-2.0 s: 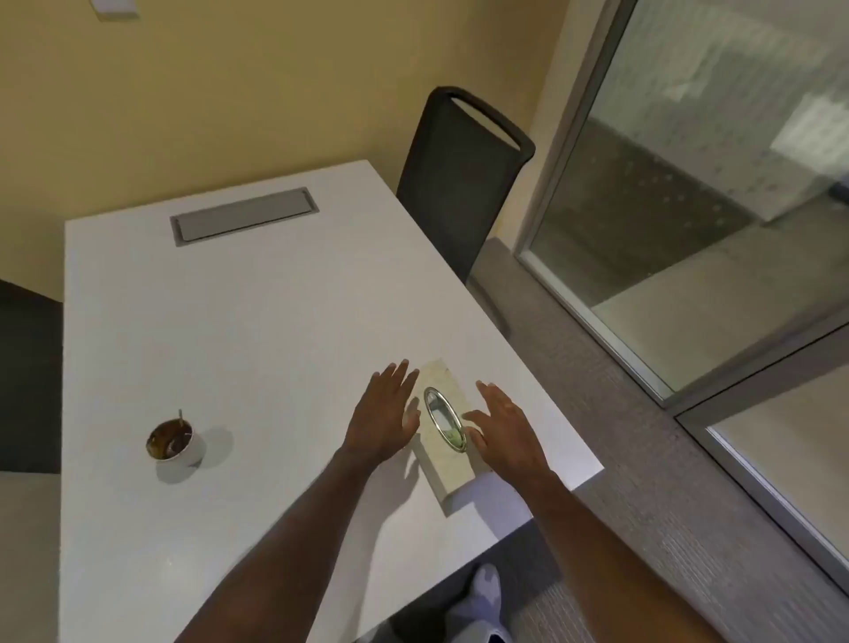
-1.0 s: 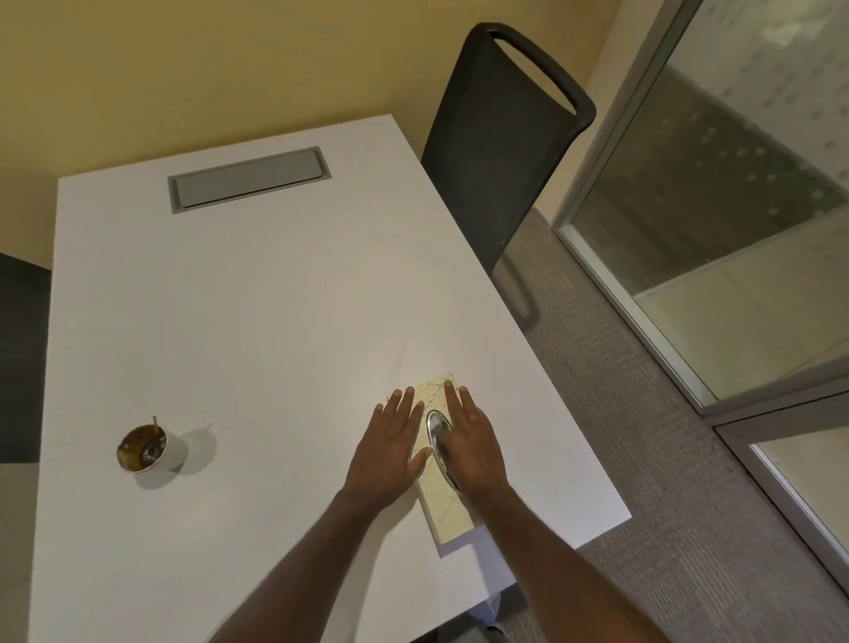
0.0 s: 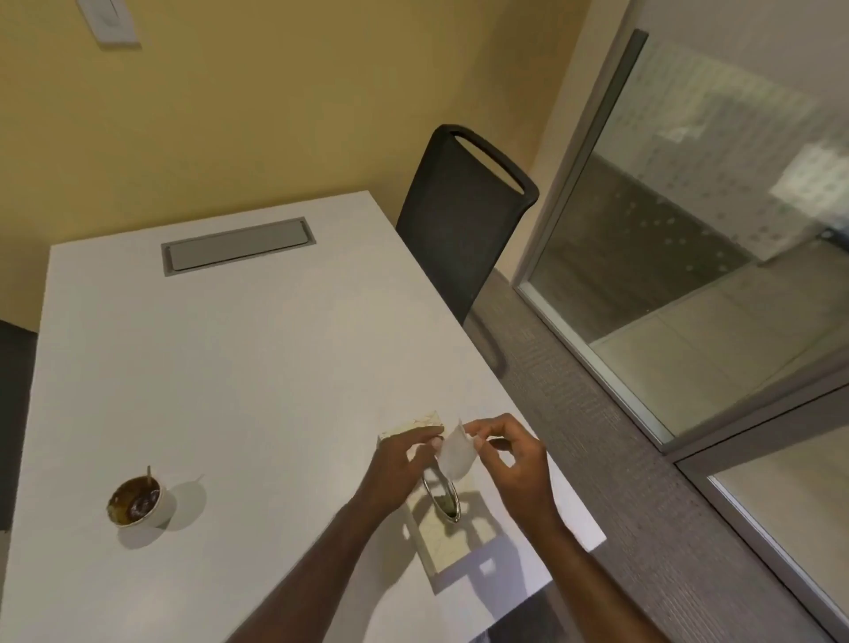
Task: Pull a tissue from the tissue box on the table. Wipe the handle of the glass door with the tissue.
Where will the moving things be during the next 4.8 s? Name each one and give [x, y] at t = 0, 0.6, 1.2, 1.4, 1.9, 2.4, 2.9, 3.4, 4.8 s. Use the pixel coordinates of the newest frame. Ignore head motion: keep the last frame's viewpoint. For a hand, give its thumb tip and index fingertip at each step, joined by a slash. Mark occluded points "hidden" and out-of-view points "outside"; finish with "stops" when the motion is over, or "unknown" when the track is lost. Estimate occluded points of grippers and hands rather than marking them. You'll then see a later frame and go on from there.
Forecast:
white paper tissue: [456, 453] [608, 430] outside outside outside outside outside outside outside
left hand: [434, 439]/[442, 431] [607, 414]/[603, 419] outside outside outside outside outside outside outside
right hand: [477, 436]/[476, 436] [690, 455]/[692, 455] outside outside outside outside outside outside outside

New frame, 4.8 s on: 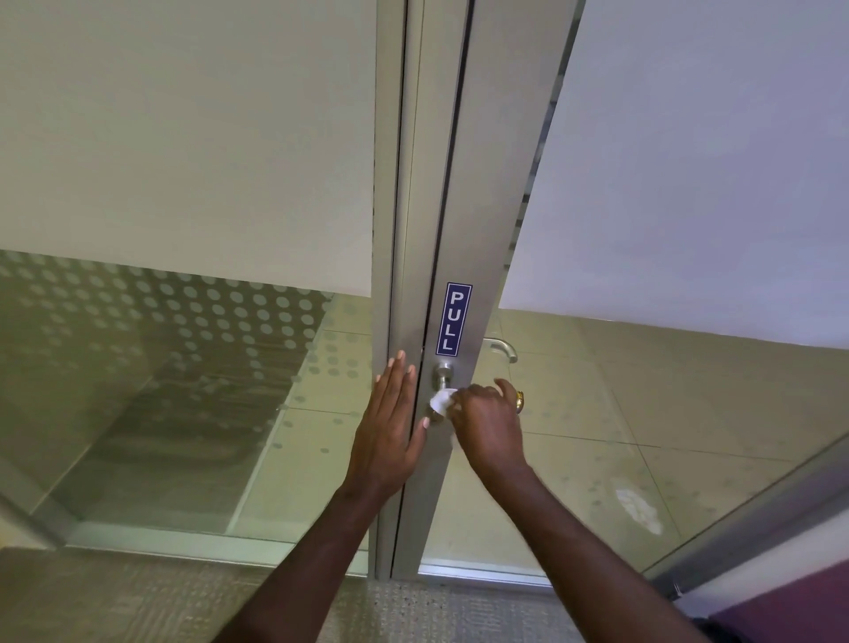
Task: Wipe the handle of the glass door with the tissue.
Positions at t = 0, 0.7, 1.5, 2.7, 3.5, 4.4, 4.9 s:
white paper tissue: [443, 400] [442, 381] [523, 417] [458, 420] [485, 433] [484, 408] [491, 416]
left hand: [423, 416]/[407, 363] [434, 413]/[419, 365] [444, 409]/[434, 362] [443, 394]/[453, 374] [468, 417]/[464, 412] [479, 423]/[477, 409] [472, 408]/[467, 409]
right hand: [466, 421]/[457, 423] [441, 399]/[449, 406] [530, 417]/[520, 408] [466, 433]/[461, 435] [487, 423]/[485, 419] [494, 395]/[483, 394] [503, 402]/[485, 400]

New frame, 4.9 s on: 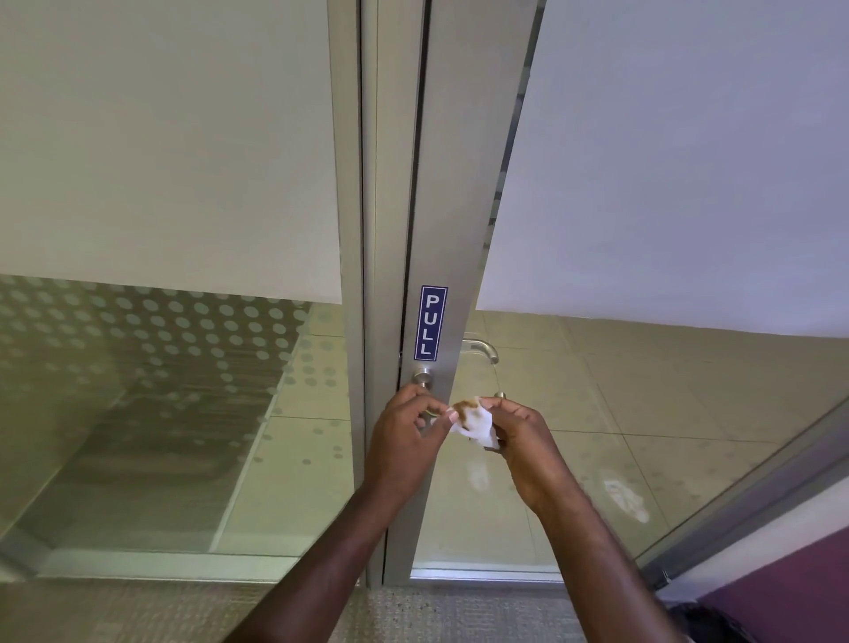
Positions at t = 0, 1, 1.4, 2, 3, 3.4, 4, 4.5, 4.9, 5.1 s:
white paper tissue: [472, 422] [442, 420] [415, 408] [413, 382] [411, 395] [415, 397] [422, 417] [477, 415] [498, 394] [499, 397]
left hand: [452, 414]/[447, 416] [440, 415]/[435, 422] [398, 420]/[402, 414] [389, 419]/[393, 409] [392, 423]/[396, 443] [392, 415]/[389, 444] [376, 418]/[372, 447] [387, 416]/[380, 447] stops
right hand: [484, 407]/[466, 406] [463, 423]/[447, 422] [431, 413]/[422, 412] [421, 379]/[433, 364] [425, 399]/[422, 381] [424, 404]/[422, 376] [437, 411]/[429, 408] [492, 421]/[468, 408] [514, 410]/[494, 389] [507, 404]/[496, 388]

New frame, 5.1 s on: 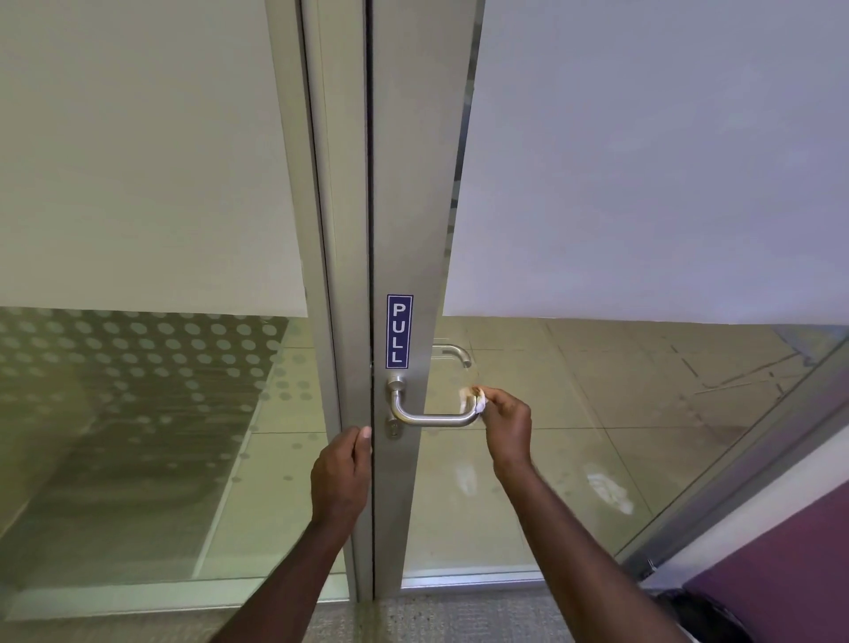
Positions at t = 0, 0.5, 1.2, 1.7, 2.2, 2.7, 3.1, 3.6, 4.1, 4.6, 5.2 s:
white paper tissue: [472, 400] [474, 412] [456, 426] [469, 404] [455, 422] [384, 406] [388, 397] [435, 423] [473, 401] [438, 438] [496, 443]
left hand: [363, 429]/[359, 460] [348, 436]/[346, 465] [332, 449]/[330, 479] [309, 451]/[310, 481] [316, 452]/[314, 482] [321, 454]/[321, 483] [322, 458]/[325, 485] [342, 460]/[344, 485] [351, 459]/[348, 484] [344, 463]/[343, 488] [443, 440]/[459, 448]
right hand: [481, 407]/[469, 392] [471, 424]/[469, 406] [453, 433]/[457, 420] [471, 388]/[467, 393] [457, 423]/[448, 424] [389, 400]/[394, 386] [385, 408]/[394, 386] [449, 424]/[432, 412] [483, 406]/[475, 390] [439, 443]/[440, 431] [503, 447]/[491, 432]

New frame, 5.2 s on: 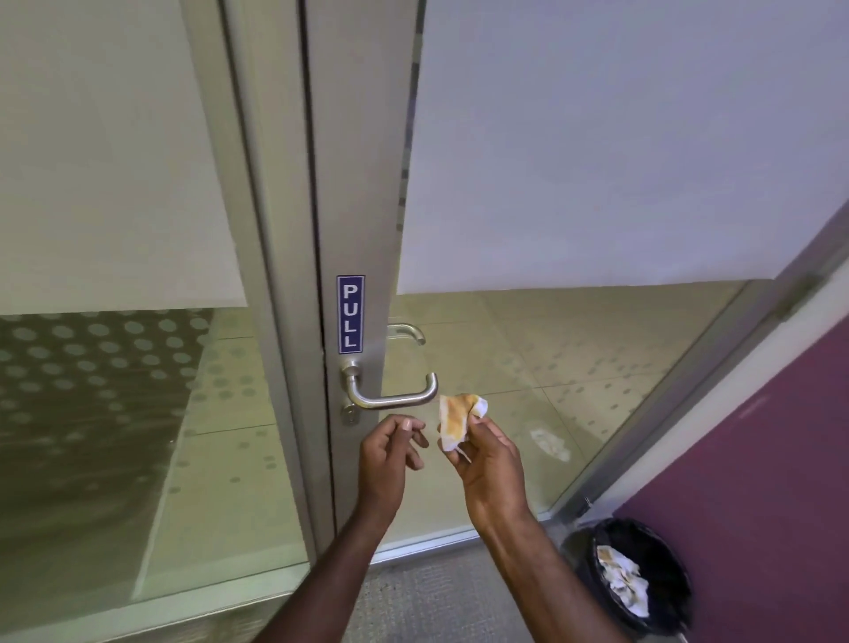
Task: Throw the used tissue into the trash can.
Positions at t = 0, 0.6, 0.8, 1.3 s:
white paper tissue: [459, 418] [680, 439] [774, 458] [790, 482]
left hand: [406, 421]/[423, 427] [657, 425]/[660, 421] [738, 447]/[743, 442] [753, 452]/[759, 452]
right hand: [466, 420]/[453, 408] [698, 437]/[695, 429] [801, 457]/[803, 454] [809, 477]/[802, 467]

